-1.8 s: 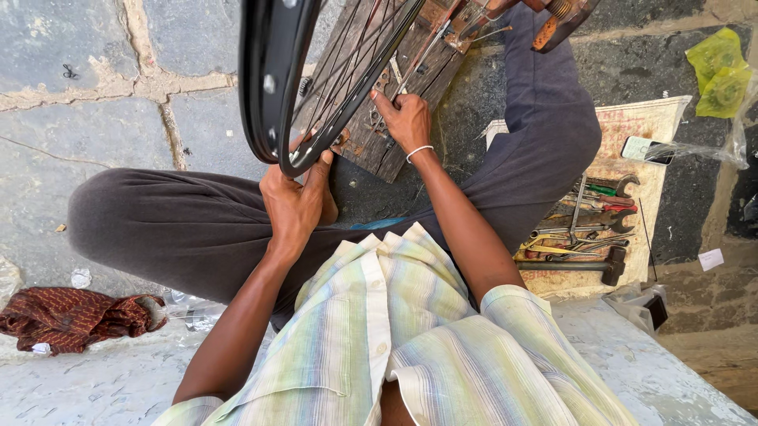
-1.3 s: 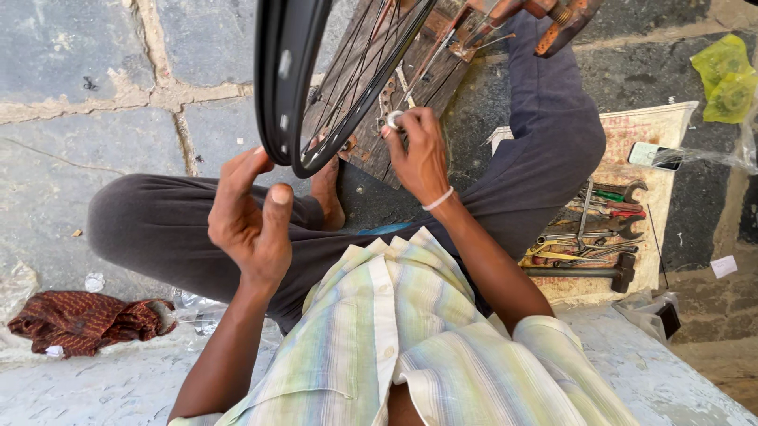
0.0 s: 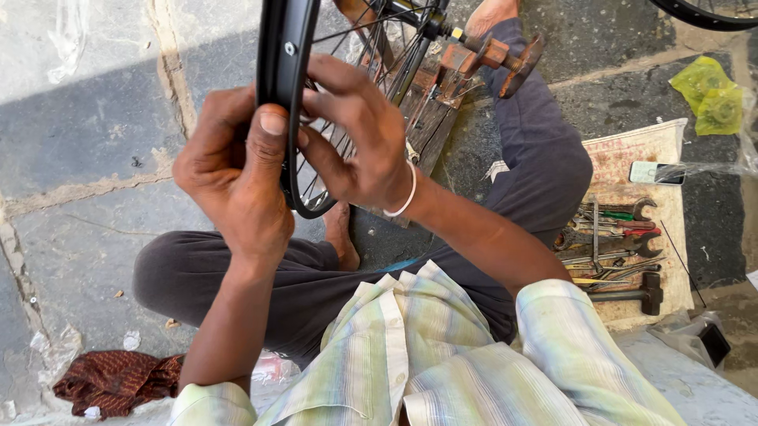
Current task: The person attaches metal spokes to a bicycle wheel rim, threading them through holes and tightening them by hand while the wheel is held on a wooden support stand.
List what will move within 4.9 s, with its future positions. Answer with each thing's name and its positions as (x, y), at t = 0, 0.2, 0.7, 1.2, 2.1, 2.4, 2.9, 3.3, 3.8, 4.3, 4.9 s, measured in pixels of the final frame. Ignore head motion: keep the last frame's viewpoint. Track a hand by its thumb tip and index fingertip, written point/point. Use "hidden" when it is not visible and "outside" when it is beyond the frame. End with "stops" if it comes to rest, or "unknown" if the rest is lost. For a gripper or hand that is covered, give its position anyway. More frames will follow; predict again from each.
black spoked bicycle wheel: (338, 77) (320, 115) (198, 160) (267, 129) (259, 113) (259, 113) (259, 113) (259, 113) (284, 129) (284, 128) (201, 134)
round metal spoke wrench: (353, 71) (351, 39) (390, 178) (399, 170) (402, 170) (396, 169) (382, 163) (369, 158) (353, 153) hidden hidden
left hand: (275, 101)/(274, 82) (243, 94)/(223, 58) (172, 145)/(196, 147) (316, 138)/(313, 141) (342, 132)/(328, 136) stops
right hand: (300, 124)/(311, 89) (357, 74)/(369, 51) (389, 175)/(393, 180) (396, 171)/(400, 177) (400, 171)/(405, 177) (392, 172)/(401, 176) (361, 174)/(364, 166) (360, 165)/(357, 153) (350, 162)/(354, 152) stops

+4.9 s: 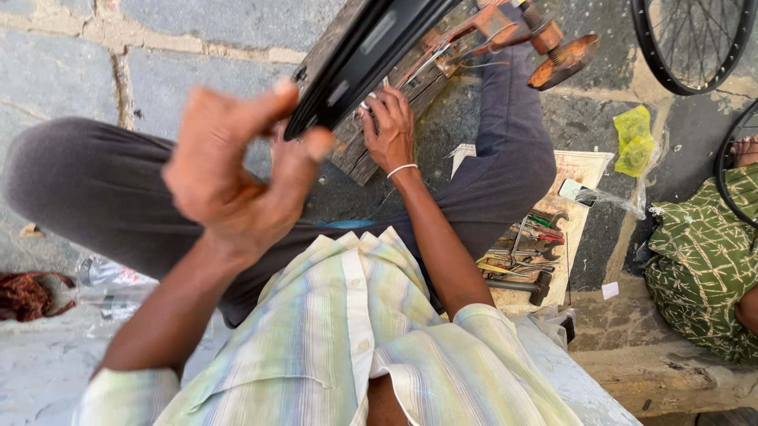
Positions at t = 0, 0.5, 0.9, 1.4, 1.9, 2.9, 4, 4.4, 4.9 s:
black spoked bicycle wheel: (361, 57) (404, 32) (359, 64) (393, 63) (534, 26) (547, 58) (349, 92) (360, 94) (380, 91)
round metal spoke wrench: hidden hidden (366, 99) (355, 119) hidden hidden (364, 114) stops
left hand: (304, 141)/(285, 124) (432, 40)/outside (322, 144)/(315, 129) (326, 163)/(286, 100) (420, 124)/(385, 37) (521, 69)/outside (295, 149)/(291, 144) (329, 160)/(319, 148) (328, 153)/(319, 142)
right hand: (363, 113)/(368, 104) (359, 126)/(374, 100) (360, 112)/(365, 101) (354, 139)/(367, 117) (404, 105)/(415, 19) (469, 28)/outside (359, 123)/(364, 114) stops

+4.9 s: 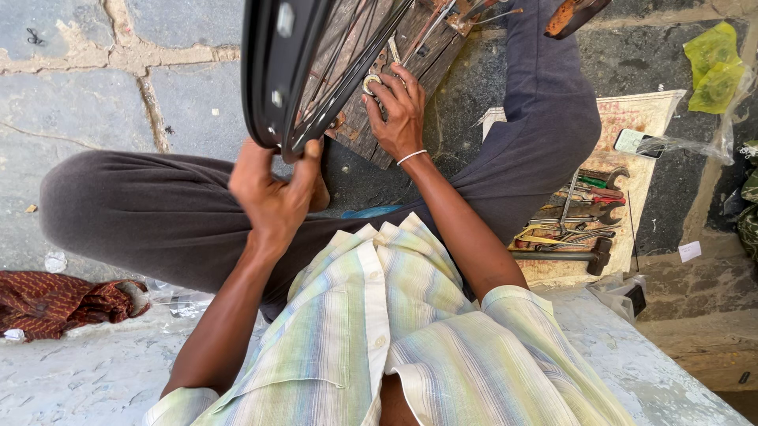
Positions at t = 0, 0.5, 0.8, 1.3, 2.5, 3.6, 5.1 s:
black spoked bicycle wheel: (317, 65) (309, 33) (314, 69) (315, 61) outside (445, 36) (310, 91)
left hand: (313, 137)/(303, 127) (359, 18)/outside (316, 130)/(291, 112) (303, 150)/(278, 118) (397, 118)/(327, 12) (468, 44)/outside (331, 154)/(315, 131)
right hand: (367, 96)/(370, 84) (371, 97)/(373, 83) (365, 96)/(369, 84) (356, 103)/(361, 89) (337, 95)/outside outside (373, 105)/(377, 94)

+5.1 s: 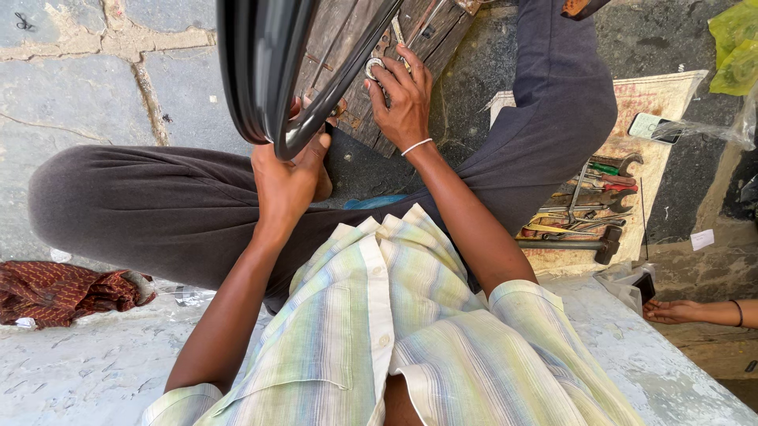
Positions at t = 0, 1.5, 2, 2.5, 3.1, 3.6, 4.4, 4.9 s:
black spoked bicycle wheel: (296, 65) (310, 42) (297, 48) (328, 37) outside outside (344, 37) (329, 47)
round metal spoke wrench: (375, 69) (373, 64) (369, 62) (328, 116) hidden hidden (382, 73) (377, 71)
left hand: (322, 133)/(304, 109) (308, 66)/outside (322, 126)/(307, 105) (311, 159)/(246, 97) (373, 104)/outside (445, 86)/outside (229, 106)/(245, 106) (301, 126)/(302, 119)
right hand: (369, 81)/(374, 69) (369, 80)/(374, 68) (367, 79)/(372, 65) (345, 133)/(337, 110) (321, 31)/outside (380, 51)/outside (376, 88)/(381, 74) (374, 86)/(377, 71)

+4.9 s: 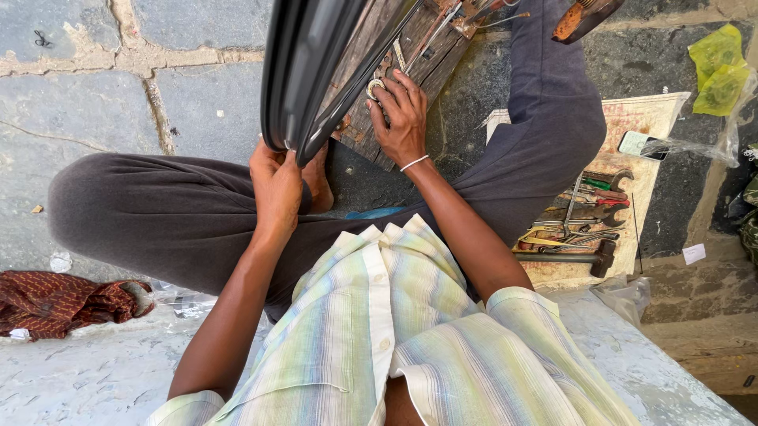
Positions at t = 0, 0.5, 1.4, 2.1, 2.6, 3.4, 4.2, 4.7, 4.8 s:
black spoked bicycle wheel: (329, 65) (324, 65) (363, 57) (304, 70) (343, 52) outside outside (425, 6) (378, 20)
round metal spoke wrench: (375, 89) (376, 88) (378, 90) (377, 86) (369, 104) hidden hidden (530, 41) (481, 97)
left hand: (301, 138)/(302, 132) (332, 141)/(315, 122) (348, 23)/outside (332, 140)/(311, 117) (311, 172)/(257, 120) (412, 89)/outside (436, 102)/outside (291, 107)/(324, 69) (234, 101)/(281, 93)
right hand: (372, 103)/(376, 89) (371, 102)/(376, 90) (375, 101)/(379, 89) (371, 98)/(374, 86) (366, 122)/(373, 104) (372, 28)/outside (401, 68)/outside (514, 63)/(519, 48) (475, 106)/(476, 103)

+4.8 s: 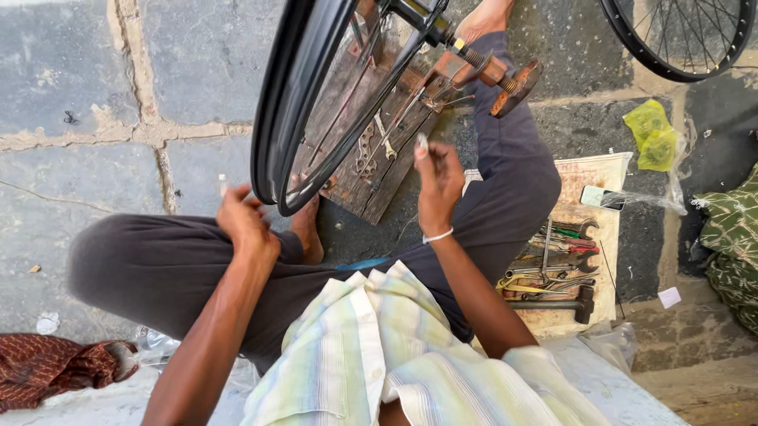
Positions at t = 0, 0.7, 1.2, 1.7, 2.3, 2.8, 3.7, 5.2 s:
black spoked bicycle wheel: (338, 89) (338, 89) (338, 89) (338, 89) (338, 89) (334, 75) (360, 43) (338, 5)
round metal spoke wrench: (422, 142) (412, 161) (410, 164) (410, 162) (410, 160) (395, 158) (402, 103) (402, 103)
rusty clamp screw knob: (516, 89) (516, 89) (516, 89) (516, 89) (516, 89) (516, 89) (522, 73) (562, 78)
left hand: (213, 153)/(255, 148) (319, 122)/(316, 118) (335, 119)/(319, 123) (336, 118)/(320, 120) (335, 117)/(323, 122) (322, 95)/(318, 85) (330, 98)/(341, 89) outside
right hand: (421, 152)/(422, 150) (405, 165)/(406, 169) (402, 164)/(403, 167) (400, 164)/(403, 166) (401, 163)/(403, 165) (387, 164)/(393, 153) (543, 17)/(532, 33) (557, 67)/(554, 63)

